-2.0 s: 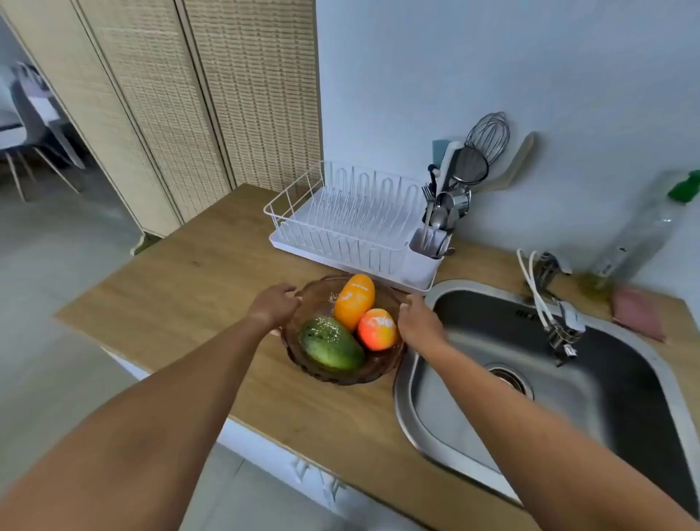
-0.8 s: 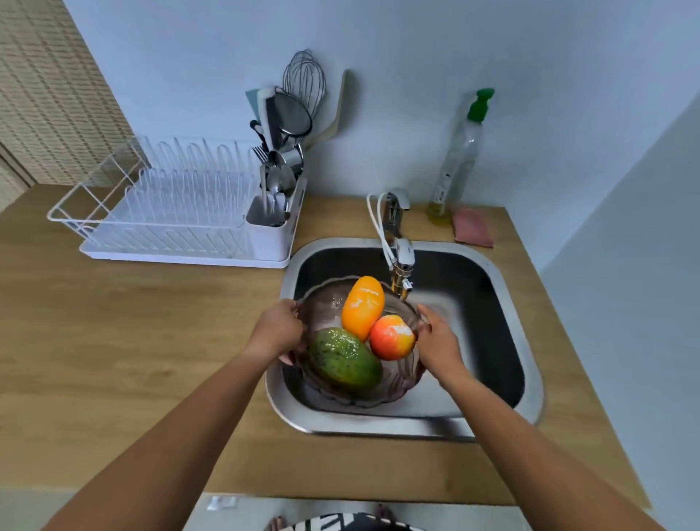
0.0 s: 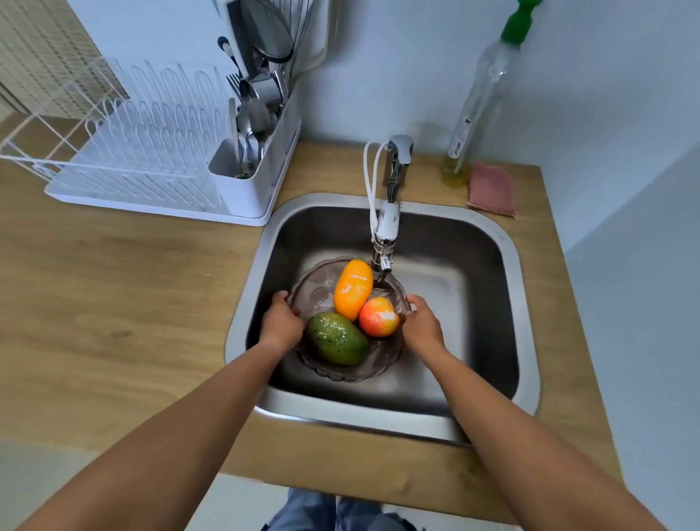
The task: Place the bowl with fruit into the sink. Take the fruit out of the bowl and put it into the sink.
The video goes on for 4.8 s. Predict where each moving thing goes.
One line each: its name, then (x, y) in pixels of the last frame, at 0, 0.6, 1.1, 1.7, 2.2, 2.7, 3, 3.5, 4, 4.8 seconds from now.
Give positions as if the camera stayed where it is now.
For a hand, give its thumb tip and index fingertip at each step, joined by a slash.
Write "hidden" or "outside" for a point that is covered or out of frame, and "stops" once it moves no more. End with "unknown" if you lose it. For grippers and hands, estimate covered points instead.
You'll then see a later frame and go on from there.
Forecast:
red-yellow apple: (378, 317) (377, 315) (377, 312) (433, 273) stops
yellow-orange mango: (352, 289) (352, 289) (352, 289) (352, 289) (352, 289) (353, 281) (367, 270) (441, 313) stops
right hand: (411, 313)/(406, 297) (374, 331)/(393, 292) (374, 327)/(388, 290) (426, 288)/(451, 259) (405, 270)/(423, 245) (331, 293)/(379, 282) (354, 287)/(390, 271) (446, 334)/(453, 292) (402, 316)/(418, 278) (343, 353)/(359, 305)

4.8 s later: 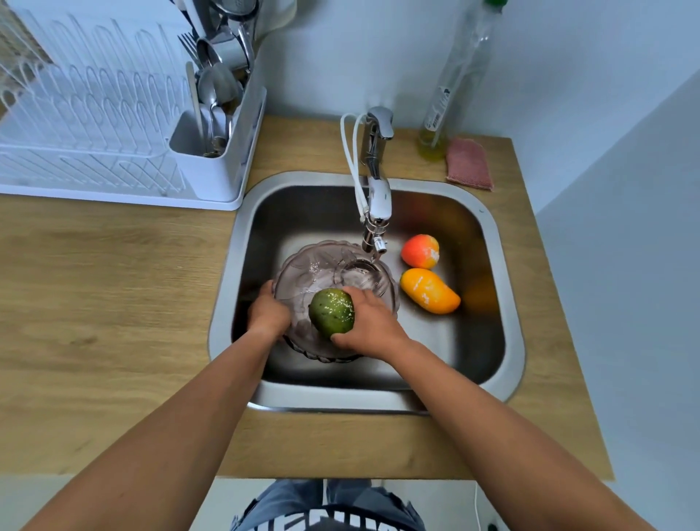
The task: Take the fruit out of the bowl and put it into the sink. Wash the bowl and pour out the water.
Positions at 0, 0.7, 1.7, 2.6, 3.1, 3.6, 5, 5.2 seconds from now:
brown translucent glass bowl: (334, 300) (332, 300) (342, 282) (352, 265) (353, 272) (341, 274) (346, 278) (362, 271)
large green mango: (334, 312) (429, 332) (436, 329) stops
left hand: (280, 309)/(281, 283) (281, 315)/(282, 291) (293, 299)/(290, 261) (301, 285)/(302, 246) (303, 289)/(302, 252) (297, 286)/(290, 262) (302, 291)/(294, 250) (312, 287)/(308, 250)
right hand: (333, 338)/(345, 287) (426, 356)/(439, 313) (410, 273)/(410, 258) (383, 125)/(381, 115) (383, 122)/(381, 124) (374, 226)/(369, 230) (367, 285)/(366, 260) (331, 291)/(320, 262)

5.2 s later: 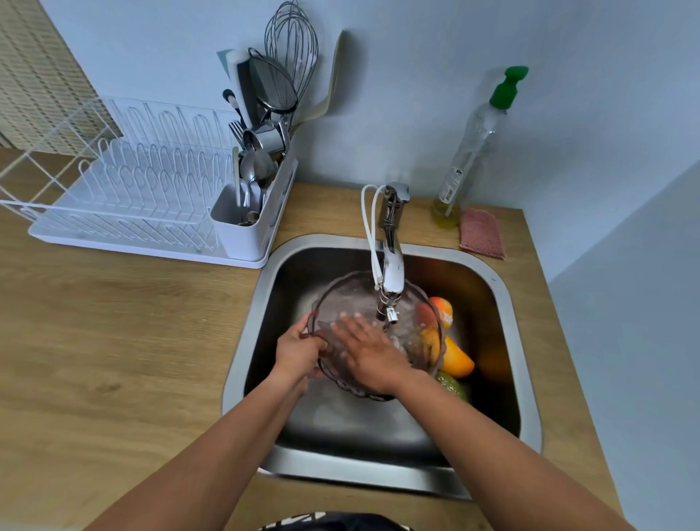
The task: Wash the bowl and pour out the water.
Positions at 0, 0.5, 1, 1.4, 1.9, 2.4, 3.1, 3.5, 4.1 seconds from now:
brown translucent glass bowl: (375, 334) (382, 344) (352, 332) (366, 325) (377, 328) (366, 313) (332, 330) (360, 350) (377, 322)
left hand: (325, 347)/(324, 309) (327, 355)/(327, 316) (301, 348)/(303, 317) (315, 324)/(311, 304) (320, 343)/(323, 323) (307, 310)/(309, 293) (307, 262)/(296, 270) (297, 340)/(303, 349) (320, 327)/(324, 321)
right hand: (343, 351)/(335, 321) (362, 347)/(358, 322) (420, 322)/(427, 309) (423, 330)/(417, 323) (436, 319)/(436, 301) (423, 333)/(417, 310) (367, 364)/(354, 383) (426, 340)/(419, 351) (439, 331)/(437, 313)

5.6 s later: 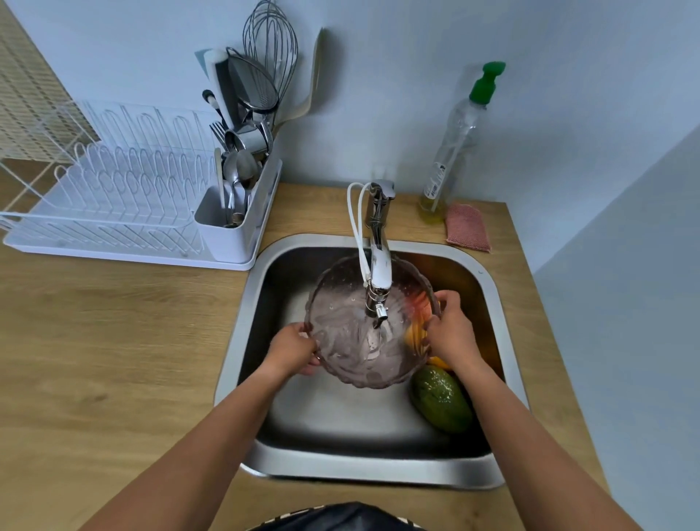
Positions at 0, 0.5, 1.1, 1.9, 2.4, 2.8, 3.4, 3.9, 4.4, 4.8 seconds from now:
brown translucent glass bowl: (372, 321) (353, 334) (338, 323) (353, 342) (362, 322) (362, 340) (335, 323) (316, 334) (310, 338) (307, 338)
left hand: (311, 343)/(315, 331) (297, 344)/(301, 340) (292, 301)/(298, 285) (290, 352)/(296, 364) (301, 320)/(307, 310) (301, 356)/(311, 352) (291, 314)/(290, 280) (312, 302)/(294, 278) stops
right hand: (430, 314)/(431, 300) (419, 332)/(417, 310) (396, 352)/(385, 339) (418, 331)/(413, 323) (425, 338)/(424, 320) (431, 332)/(430, 312) (387, 366)/(379, 352) (352, 395)/(342, 394) (347, 397)/(337, 392) (344, 398)/(334, 397)

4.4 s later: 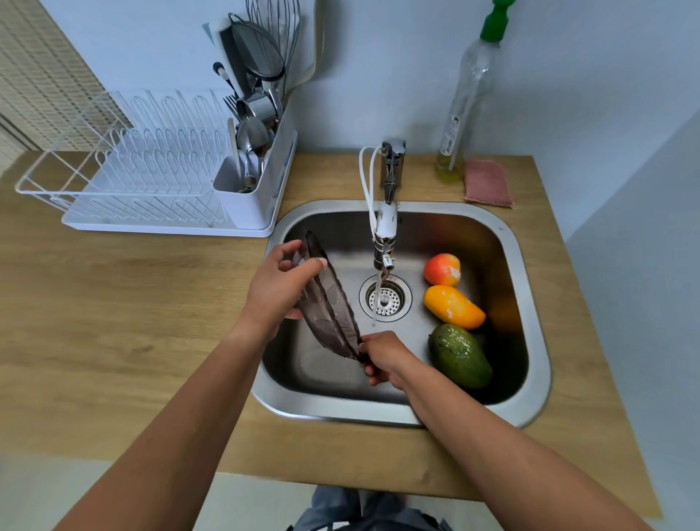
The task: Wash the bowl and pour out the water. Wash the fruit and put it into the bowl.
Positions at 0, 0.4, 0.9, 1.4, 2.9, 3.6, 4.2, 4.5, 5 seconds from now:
brown translucent glass bowl: (329, 299) (326, 299) (325, 301) (325, 301) (208, 279) (187, 290) stops
large green mango: (459, 356) (459, 356) (459, 356) (459, 356) (459, 356) (459, 356) (449, 349) (442, 347) (380, 298)
left hand: (323, 259)/(303, 240) (324, 257)/(304, 239) (326, 257)/(303, 241) (327, 260)/(303, 243) (128, 316)/(129, 302) (372, 320)/(383, 311) (441, 334)/(438, 327) (435, 334)/(433, 328) (368, 283)/(369, 292)
right hand: (365, 352)/(355, 347) (362, 354)/(352, 352) (368, 354)/(358, 351) (368, 356)/(356, 354) (250, 276)/(257, 258) (436, 326)/(428, 322) (447, 375)/(475, 339) (437, 373)/(463, 334) (382, 307)/(385, 277)

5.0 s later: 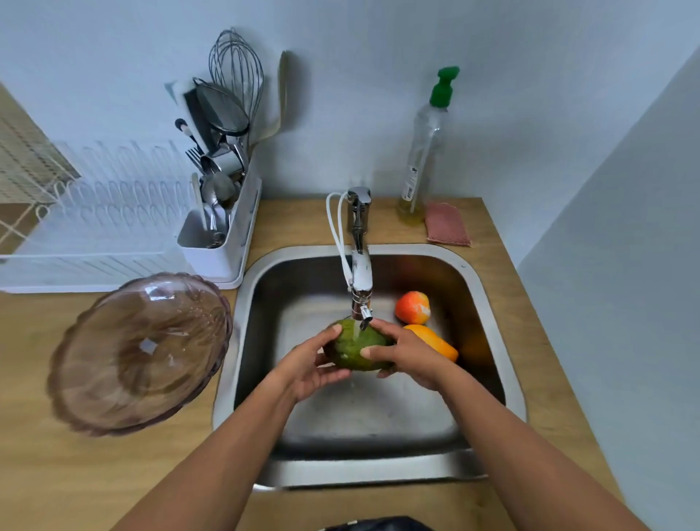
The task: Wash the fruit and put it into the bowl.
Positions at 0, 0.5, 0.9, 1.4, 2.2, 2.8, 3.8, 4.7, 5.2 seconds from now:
large green mango: (357, 344) (336, 346) (333, 341) (339, 340) (346, 345) (344, 343) (360, 335) (331, 339) (346, 339)
left hand: (344, 330)/(345, 337) (326, 333)/(326, 339) (323, 333)/(323, 333) (321, 313)/(337, 334) (339, 335)/(330, 308) (334, 319)/(337, 328) (355, 307)/(350, 308) (328, 327)/(329, 312) (322, 307)/(347, 336)
right hand: (361, 355)/(361, 323) (335, 330)/(341, 327) (336, 316)/(338, 328) (370, 320)/(359, 332) (358, 322)/(361, 341) (350, 318)/(354, 328) (395, 318)/(379, 339) (359, 325)/(349, 331) (381, 315)/(366, 321)

